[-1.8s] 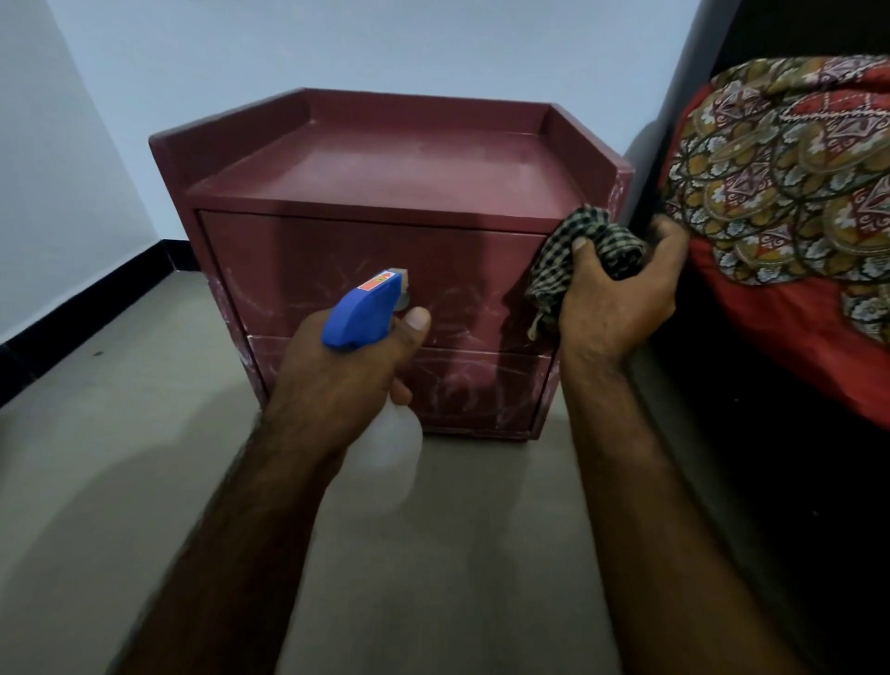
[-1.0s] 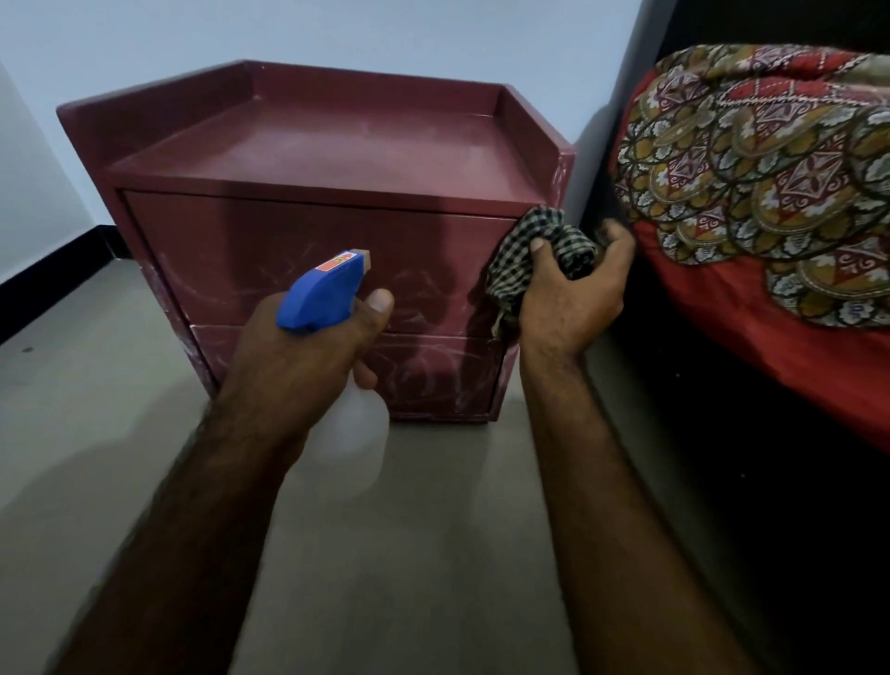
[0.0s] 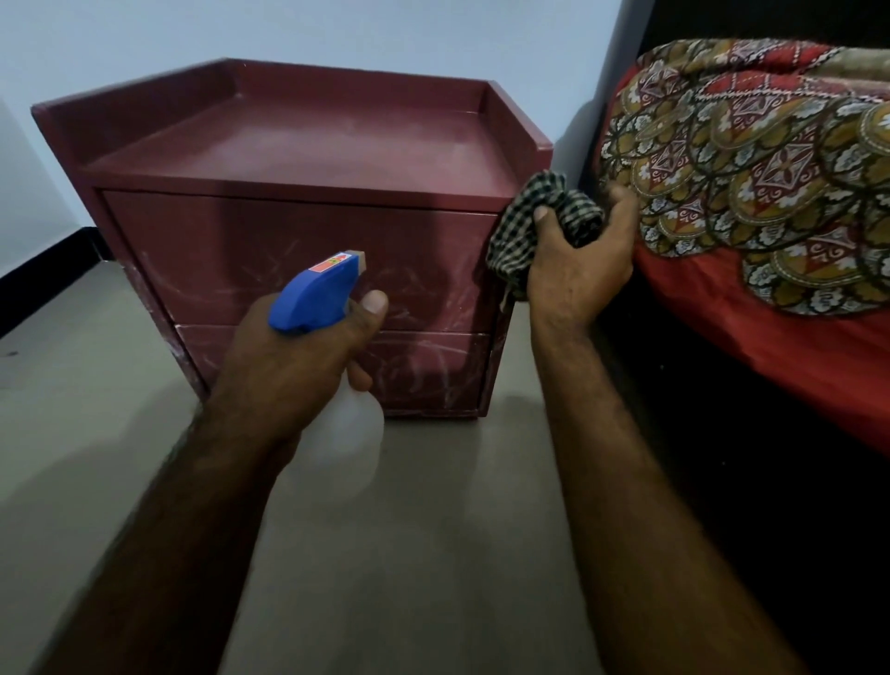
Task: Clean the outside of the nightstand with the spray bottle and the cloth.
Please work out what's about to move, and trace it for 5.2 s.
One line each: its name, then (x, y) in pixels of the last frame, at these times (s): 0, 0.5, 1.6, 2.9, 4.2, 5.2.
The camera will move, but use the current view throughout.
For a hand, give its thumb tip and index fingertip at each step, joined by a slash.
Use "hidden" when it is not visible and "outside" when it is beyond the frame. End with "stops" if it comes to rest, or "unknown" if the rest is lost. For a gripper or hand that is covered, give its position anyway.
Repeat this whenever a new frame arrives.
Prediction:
spray bottle with blue head: (334, 380) (312, 378) (328, 393) (308, 413) (229, 411) (152, 415)
black and white checkered cloth: (538, 227) (529, 241) (531, 261) (500, 256) (426, 252) (307, 232)
left hand: (384, 288)/(373, 290) (362, 287)/(355, 276) (380, 304)/(369, 305) (360, 325)/(347, 337) (275, 318)/(257, 301) (191, 318)/(166, 326)
right hand: (547, 203)/(606, 184) (529, 223)/(587, 196) (529, 241)/(584, 217) (496, 250)/(548, 221) (427, 250)/(469, 214) (324, 240)/(327, 175)

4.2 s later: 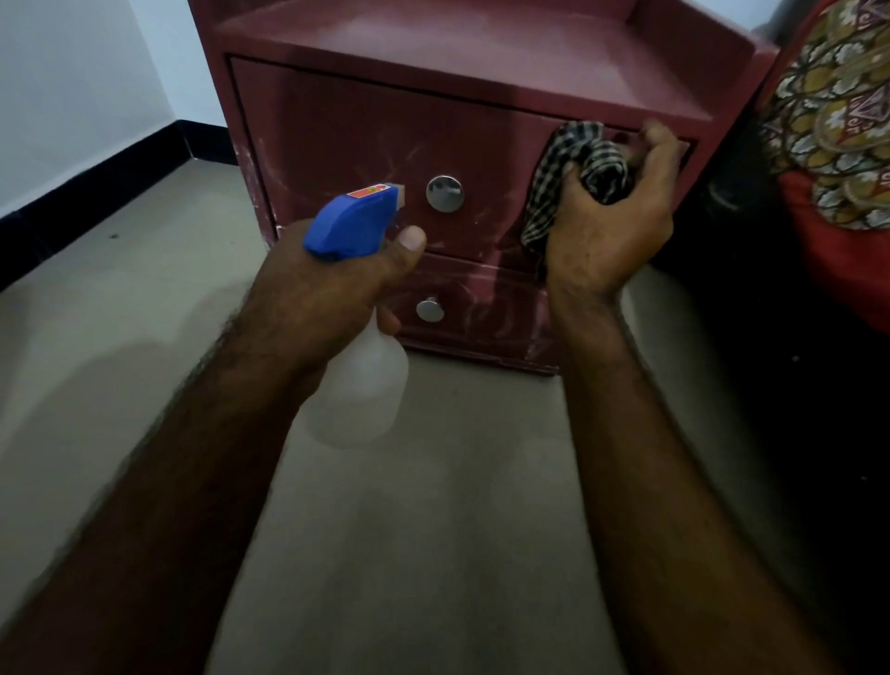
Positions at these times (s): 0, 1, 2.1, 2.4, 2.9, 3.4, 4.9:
spray bottle with blue head: (357, 317) (279, 309) (236, 302) (225, 307) (216, 301) (197, 307) (145, 309)
black and white checkered cloth: (574, 177) (446, 133) (386, 165) (398, 157) (376, 167) (340, 174) (242, 195)
left hand: (421, 222)/(401, 199) (330, 208)/(301, 214) (279, 202)/(252, 206) (264, 209)/(246, 214) (249, 201)/(233, 211) (225, 205)/(196, 222) (164, 203)/(142, 215)
right hand: (579, 173)/(641, 135) (464, 146)/(484, 62) (394, 174)/(423, 113) (408, 159)/(454, 105) (378, 173)/(418, 121) (344, 173)/(379, 119) (240, 187)/(262, 137)

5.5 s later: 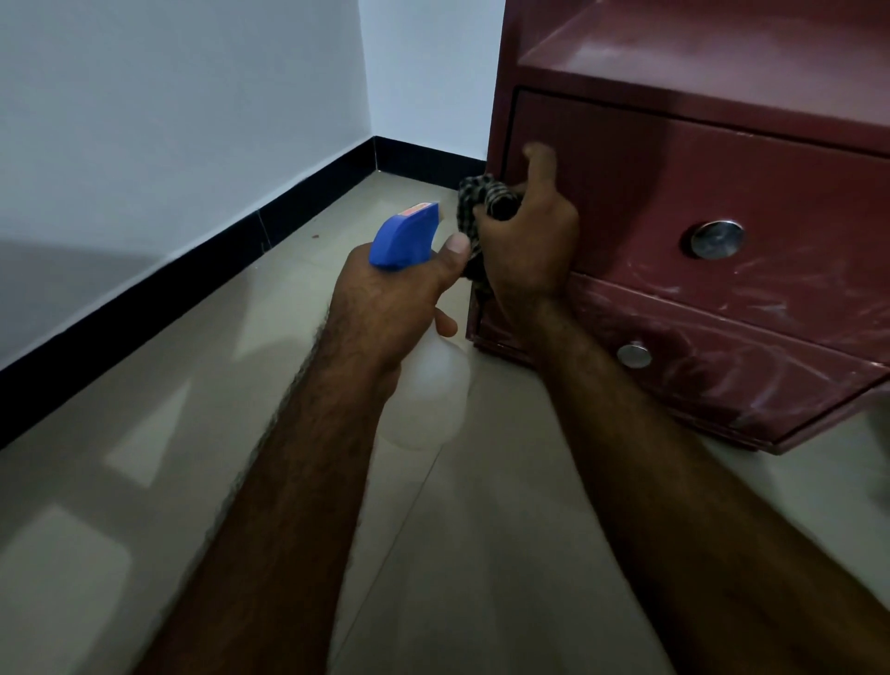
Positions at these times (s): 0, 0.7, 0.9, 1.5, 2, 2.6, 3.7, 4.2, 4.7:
spray bottle with blue head: (420, 326) (421, 327) (421, 325) (456, 332) (526, 338) (621, 352) (813, 409) (840, 416) (819, 417)
black and white checkered cloth: (484, 213) (481, 210) (484, 205) (543, 168) (647, 176) (801, 216) outside outside outside
left hand: (461, 232)/(433, 238) (466, 233)/(436, 245) (465, 229)/(432, 240) (504, 237)/(477, 246) (590, 241)/(558, 249) (710, 252)/(682, 248) outside outside outside
right hand: (488, 188)/(529, 142) (481, 195)/(521, 153) (486, 187)/(528, 142) (549, 147)/(605, 102) (672, 143)/(754, 104) (861, 179)/outside outside outside outside

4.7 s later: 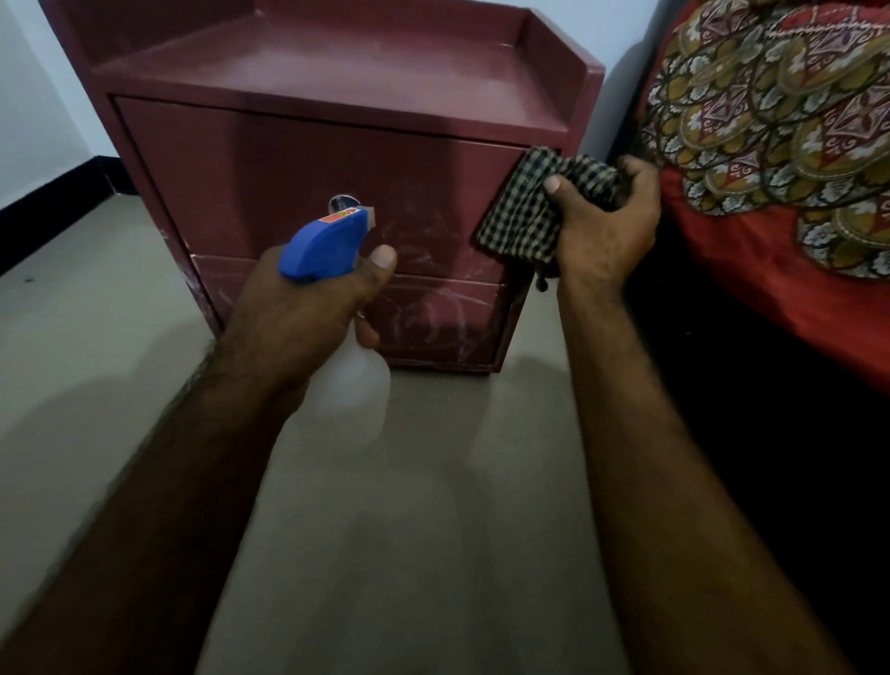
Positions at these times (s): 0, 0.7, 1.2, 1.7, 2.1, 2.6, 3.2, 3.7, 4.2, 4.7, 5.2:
spray bottle with blue head: (342, 331) (335, 328) (339, 333) (346, 335) (349, 335) (361, 357) (366, 377) (373, 386) (373, 387) (358, 389) (357, 392)
black and white checkered cloth: (542, 202) (529, 224) (542, 240) (536, 226) (525, 268) (527, 271) (536, 259) (533, 269) (525, 309) (514, 332) (503, 296)
left hand: (394, 244)/(379, 238) (392, 231)/(375, 234) (392, 242)/(372, 247) (398, 248)/(384, 234) (400, 249)/(383, 232) (422, 277)/(410, 254) (425, 299)/(410, 291) (435, 312)/(423, 288) (436, 314)/(421, 296) (422, 318)/(406, 300) (417, 320)/(404, 295)
right hand: (547, 175)/(609, 165) (564, 205)/(622, 179) (580, 218)/(608, 199) (532, 189)/(612, 182) (520, 238)/(585, 230) (529, 244)/(580, 243) (543, 230)/(593, 227) (540, 250)/(583, 254) (529, 287)/(567, 295) (517, 321)/(566, 326) (509, 269)/(561, 282)

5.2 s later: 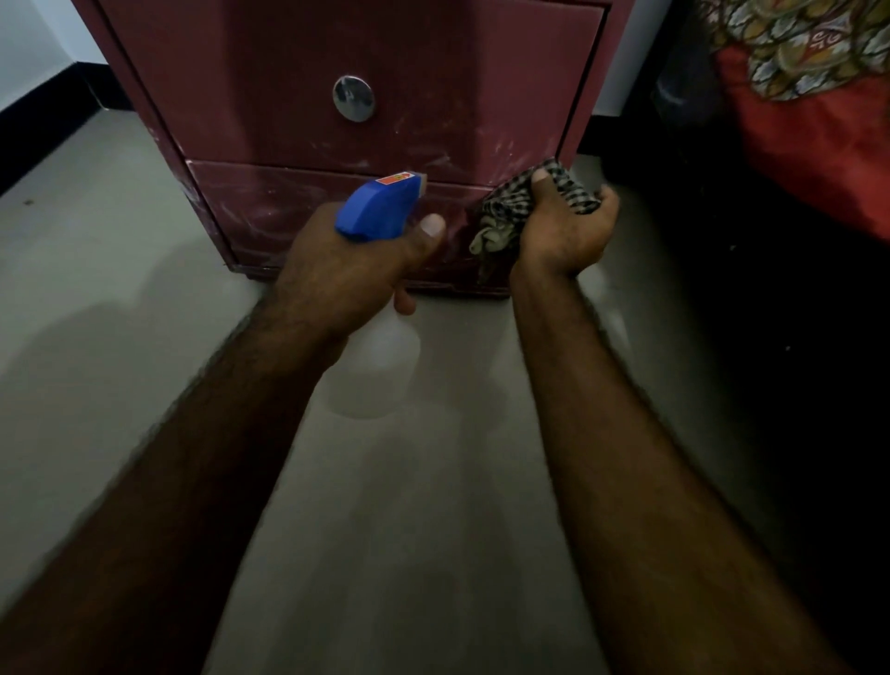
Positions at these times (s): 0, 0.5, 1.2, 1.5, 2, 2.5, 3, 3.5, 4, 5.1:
spray bottle with blue head: (375, 298) (377, 296) (379, 301) (367, 296) (358, 296) (366, 302) (356, 292) (347, 286) (350, 285) (315, 259)
black and white checkered cloth: (530, 205) (528, 185) (534, 184) (536, 149) (523, 195) (484, 212) (467, 210) (483, 197) (521, 171) (496, 137)
left hand: (440, 216)/(425, 189) (443, 214)/(423, 213) (440, 220)/(424, 198) (425, 214)/(411, 178) (417, 214)/(401, 190) (428, 220)/(409, 210) (417, 211)/(398, 205) (405, 201)/(387, 200) (410, 196)/(397, 173) (363, 160)/(346, 154)
right hand: (539, 171)/(596, 187) (538, 148)/(611, 155) (547, 156)/(613, 162) (557, 127)/(621, 140) (539, 167)/(599, 175) (499, 189)/(541, 187) (470, 185)/(515, 177) (501, 164)/(551, 164) (528, 141)/(585, 138) (511, 102)/(564, 96)

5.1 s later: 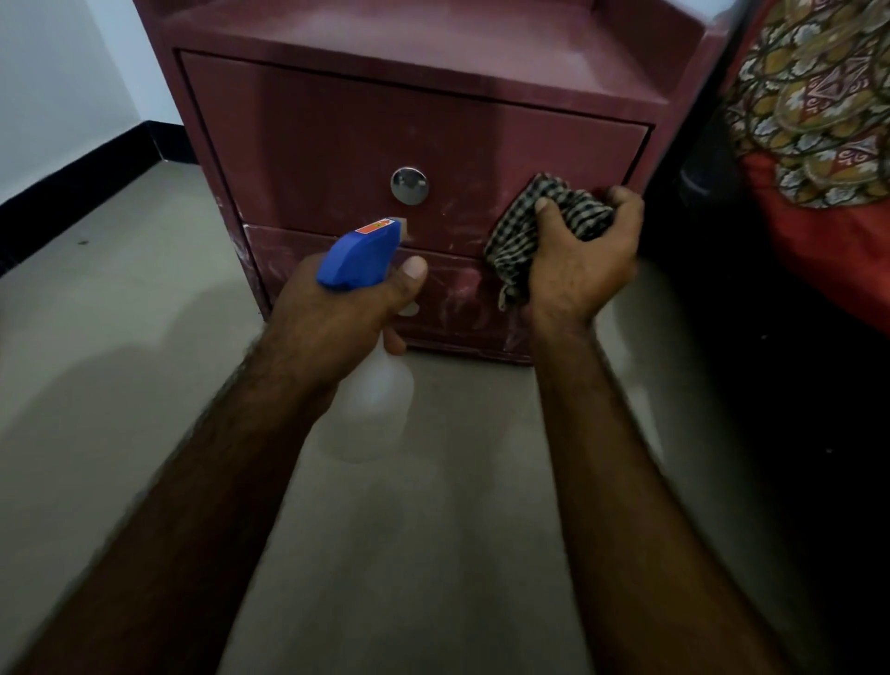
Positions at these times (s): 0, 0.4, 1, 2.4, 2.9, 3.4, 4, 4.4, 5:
spray bottle with blue head: (367, 341) (360, 338) (348, 344) (324, 343) (327, 342) (331, 340) (353, 346) (358, 347) (336, 342)
black and white checkered cloth: (540, 228) (540, 217) (536, 261) (445, 273) (463, 260) (476, 257) (516, 241) (512, 231) (467, 225)
left hand: (424, 254)/(406, 246) (417, 253)/(401, 253) (402, 261)/(384, 247) (371, 263)/(355, 255) unknown
right hand: (558, 200)/(607, 197) (544, 190)/(600, 185) (542, 236)/(598, 227) (451, 254)/(499, 241) (469, 247)/(513, 237) (485, 233)/(540, 228) (513, 219)/(569, 216) (509, 210)/(565, 206) (476, 199)/(534, 186)

